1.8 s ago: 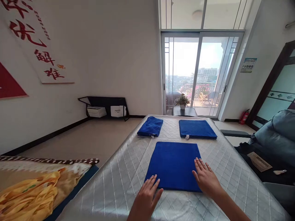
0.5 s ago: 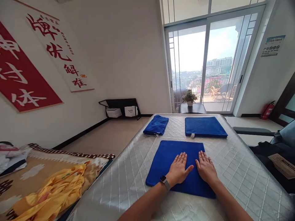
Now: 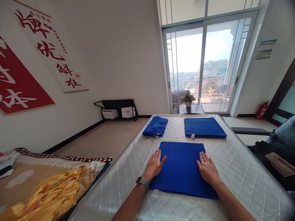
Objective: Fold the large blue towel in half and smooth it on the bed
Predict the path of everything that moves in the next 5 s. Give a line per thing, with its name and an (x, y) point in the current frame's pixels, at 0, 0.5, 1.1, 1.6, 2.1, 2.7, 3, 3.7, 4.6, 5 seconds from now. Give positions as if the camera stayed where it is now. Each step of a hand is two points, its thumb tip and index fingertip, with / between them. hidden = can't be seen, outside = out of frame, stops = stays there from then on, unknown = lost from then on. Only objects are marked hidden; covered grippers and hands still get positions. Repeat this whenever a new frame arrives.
left hand: (165, 158)/(160, 151) (165, 159)/(160, 151) (170, 161)/(168, 149) (206, 155)/(204, 146) (180, 148)/(177, 143) (170, 147)/(165, 142) (170, 147)/(165, 142) (170, 146)/(165, 140) (171, 156)/(167, 148) (169, 155)/(165, 148)
right hand: (198, 162)/(200, 154) (197, 155)/(199, 148) (197, 151)/(199, 145) (200, 155)/(199, 146) (197, 151)/(199, 145) (197, 151)/(199, 145) (197, 151)/(199, 145) (196, 161)/(200, 153) stops

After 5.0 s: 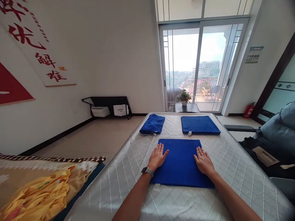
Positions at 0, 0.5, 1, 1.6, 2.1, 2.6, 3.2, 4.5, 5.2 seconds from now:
left hand: (168, 151)/(163, 145) (168, 152)/(163, 145) (168, 151)/(162, 143) (195, 171)/(191, 158) (166, 174)/(162, 160) (166, 174)/(161, 161) (204, 181)/(203, 166) (166, 180)/(164, 165) (187, 172)/(185, 158)
right hand: (195, 157)/(197, 149) (197, 165)/(199, 156) (197, 169)/(199, 159) (197, 170)/(199, 160) (197, 170)/(199, 160) (197, 178)/(200, 167) (198, 183)/(200, 170) (195, 163)/(198, 154) (195, 156)/(198, 149)

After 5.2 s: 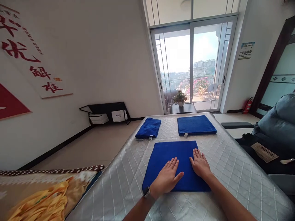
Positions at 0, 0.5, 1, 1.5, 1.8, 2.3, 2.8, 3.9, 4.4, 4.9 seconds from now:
left hand: (182, 175)/(180, 162) (185, 159)/(182, 151) (163, 154)/(159, 148) (163, 154)/(159, 148) (163, 155)/(159, 148) (166, 151)/(162, 146) (195, 150)/(193, 144) (164, 148)/(159, 143) (163, 148)/(159, 143) (194, 154)/(193, 146)
right hand: (190, 158)/(194, 150) (191, 159)/(194, 151) (191, 159)/(194, 151) (189, 149)/(191, 143) (190, 147)/(191, 141) (190, 148)/(192, 141) (192, 149)/(191, 142) (190, 149)/(192, 143) (189, 156)/(193, 149) (192, 159)/(192, 150)

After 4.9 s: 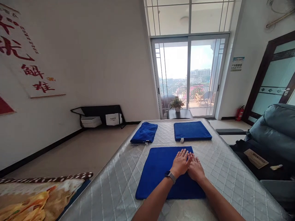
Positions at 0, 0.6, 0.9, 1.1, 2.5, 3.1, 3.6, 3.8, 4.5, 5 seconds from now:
left hand: (190, 159)/(189, 152) (164, 159)/(162, 153) (158, 161)/(155, 154) (158, 161)/(155, 154) (186, 178)/(186, 165) (160, 175)/(156, 164) unknown

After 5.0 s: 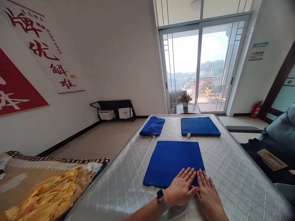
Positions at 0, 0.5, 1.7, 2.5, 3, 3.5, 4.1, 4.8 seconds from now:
left hand: (197, 191)/(199, 173) (161, 189)/(163, 173) (157, 190)/(163, 180) (196, 164)/(195, 153) (164, 152)/(160, 146) (164, 152)/(160, 146) (164, 152)/(160, 146) (201, 152)/(200, 144)
right hand: (193, 187)/(197, 174) (191, 187)/(197, 173) (189, 159)/(194, 152) (193, 162)/(193, 153) (191, 160)/(194, 152) (190, 161)/(193, 152) (190, 148)/(193, 142) (193, 151)/(192, 143)

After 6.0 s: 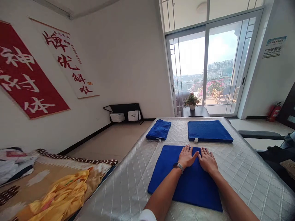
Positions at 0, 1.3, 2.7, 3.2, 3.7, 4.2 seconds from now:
left hand: (197, 153)/(192, 147) (204, 167)/(200, 156) (167, 163)/(163, 154) (170, 165)/(168, 154) (198, 197)/(196, 176) (166, 191)/(162, 173)
right hand: (200, 156)/(202, 148) (200, 156)/(201, 148) (200, 175)/(203, 164) (199, 179)/(204, 168) (200, 181)/(204, 168) unknown

